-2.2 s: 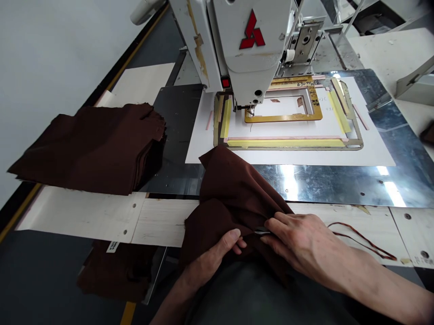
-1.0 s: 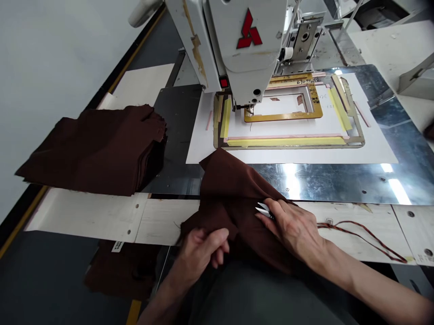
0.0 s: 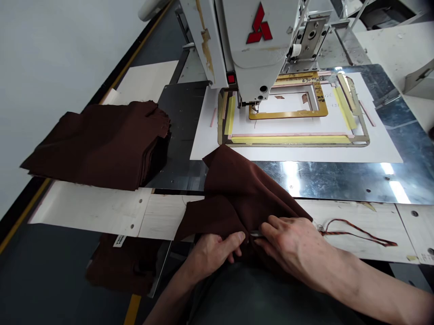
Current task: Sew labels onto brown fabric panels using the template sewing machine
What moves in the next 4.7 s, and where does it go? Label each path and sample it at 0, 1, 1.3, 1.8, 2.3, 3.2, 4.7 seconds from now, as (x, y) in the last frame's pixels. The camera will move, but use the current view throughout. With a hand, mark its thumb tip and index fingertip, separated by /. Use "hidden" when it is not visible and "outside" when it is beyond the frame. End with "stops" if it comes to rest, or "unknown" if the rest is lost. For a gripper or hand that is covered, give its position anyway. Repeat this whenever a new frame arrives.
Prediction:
small brown fabric piece: (210, 218) (210, 219) (194, 216) (203, 219) (197, 217) (195, 217) (193, 218)
thread snips with cord: (263, 235) (266, 218) (269, 212) (253, 235) (254, 220) (239, 227) (240, 229)
left hand: (244, 231)/(239, 259) (246, 231)/(241, 251) (219, 231)/(214, 256) (233, 235)/(224, 261) (222, 236)/(219, 259) (221, 234)/(218, 257) (217, 233)/(215, 260)
right hand: (262, 239)/(268, 243) (261, 221)/(259, 210) (266, 213)/(264, 203) (248, 243)/(243, 230) (248, 227)/(253, 222) (236, 230)/(245, 233) (237, 234)/(245, 237)

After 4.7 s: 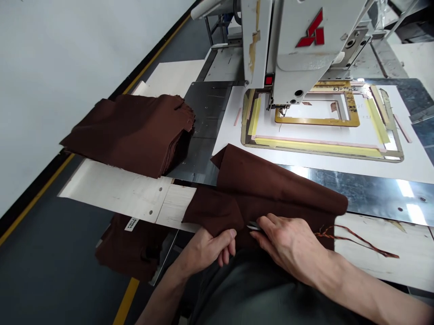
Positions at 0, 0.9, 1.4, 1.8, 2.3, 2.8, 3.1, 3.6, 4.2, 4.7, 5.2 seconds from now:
small brown fabric piece: (214, 210) (214, 209) (217, 212) (203, 210) (200, 210) (201, 209) (202, 210) (210, 221) (202, 213) stops
thread snips with cord: (259, 227) (256, 227) (260, 216) (267, 210) (247, 226) (246, 224) (246, 224) (252, 213) (254, 212) (246, 221) (245, 225)
left hand: (237, 229)/(233, 255) (236, 229)/(235, 253) (236, 224)/(227, 244) (222, 224)/(225, 223) (222, 226)/(227, 223) (222, 225)/(228, 222) (222, 228)/(227, 225) (246, 255)/(230, 252) (230, 216)/(228, 226) (226, 219)/(228, 235) (226, 220)/(229, 235)
right hand: (257, 232)/(263, 236) (252, 229)/(259, 235) (255, 220)/(259, 213) (259, 217)/(265, 214) (246, 229)/(253, 234) (245, 227)/(252, 233) (243, 226)/(251, 233) (245, 217)/(250, 211) (249, 217)/(247, 210) (243, 224)/(248, 223) (246, 228)/(250, 231)

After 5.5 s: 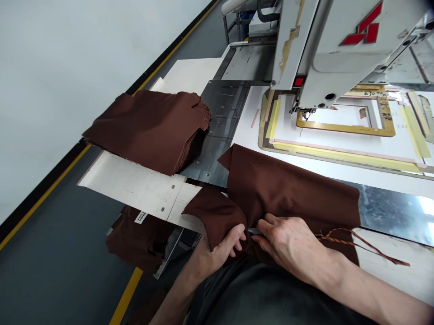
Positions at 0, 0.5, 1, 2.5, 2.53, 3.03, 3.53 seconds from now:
thread snips with cord: (259, 232) (264, 222) (265, 223) (263, 225) (263, 226) (258, 230) (253, 228)
left hand: (243, 226)/(243, 241) (244, 226)/(241, 242) (240, 226)/(240, 243) (242, 225)/(236, 244) stops
right hand: (260, 235)/(265, 240) (258, 227)/(264, 228) (261, 229)/(268, 229) (260, 231)/(262, 226) (260, 231)/(262, 226) (257, 237)/(264, 238) (253, 234)/(260, 237)

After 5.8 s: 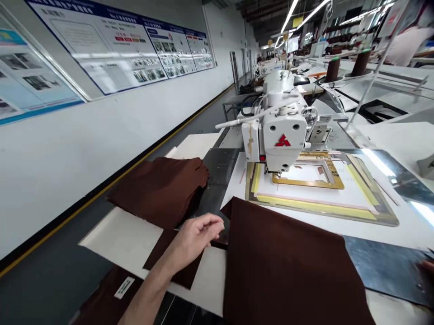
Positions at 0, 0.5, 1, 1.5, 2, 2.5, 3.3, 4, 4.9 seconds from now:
large brown fabric panel: (288, 271) (280, 246) (280, 222) (284, 232) (288, 215) (296, 210) (306, 189) (306, 186) (312, 185)
left hand: (222, 225)/(224, 227) (251, 202)/(247, 208) (215, 213)/(214, 207) (249, 195)/(246, 190) (253, 184)/(247, 191) (249, 167)/(251, 167) (263, 183)/(263, 176) (266, 186)/(271, 187) (266, 185)/(267, 193)

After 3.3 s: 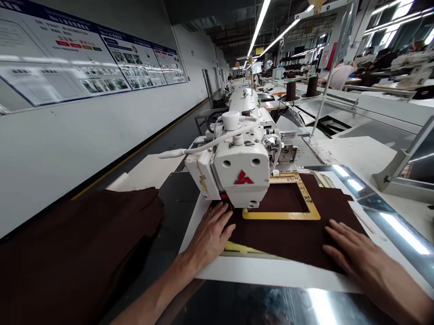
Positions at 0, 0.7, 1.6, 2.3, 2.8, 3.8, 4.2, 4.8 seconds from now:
large brown fabric panel: (285, 221) (284, 218) (291, 217) (293, 216) (291, 216) (286, 213) (283, 214) (289, 211)
left hand: (234, 223)/(235, 211) (237, 229)/(245, 227) (238, 226)/(240, 237) (231, 227)/(232, 220) (239, 224)/(241, 235) (246, 259)/(242, 232) (249, 263)/(242, 233) (242, 256)/(240, 231)
right hand: (331, 244)/(326, 221) (310, 255)/(301, 233) (312, 255)/(302, 236) stops

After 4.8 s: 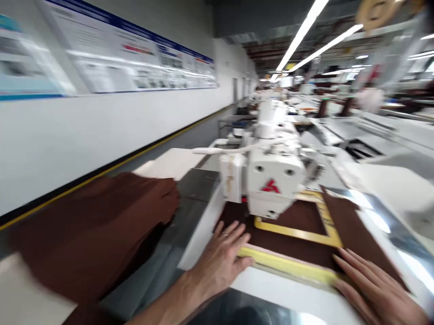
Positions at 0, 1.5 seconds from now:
large brown fabric panel: (302, 230) (294, 224)
left hand: (248, 265)/(248, 239) (244, 256)/(251, 233)

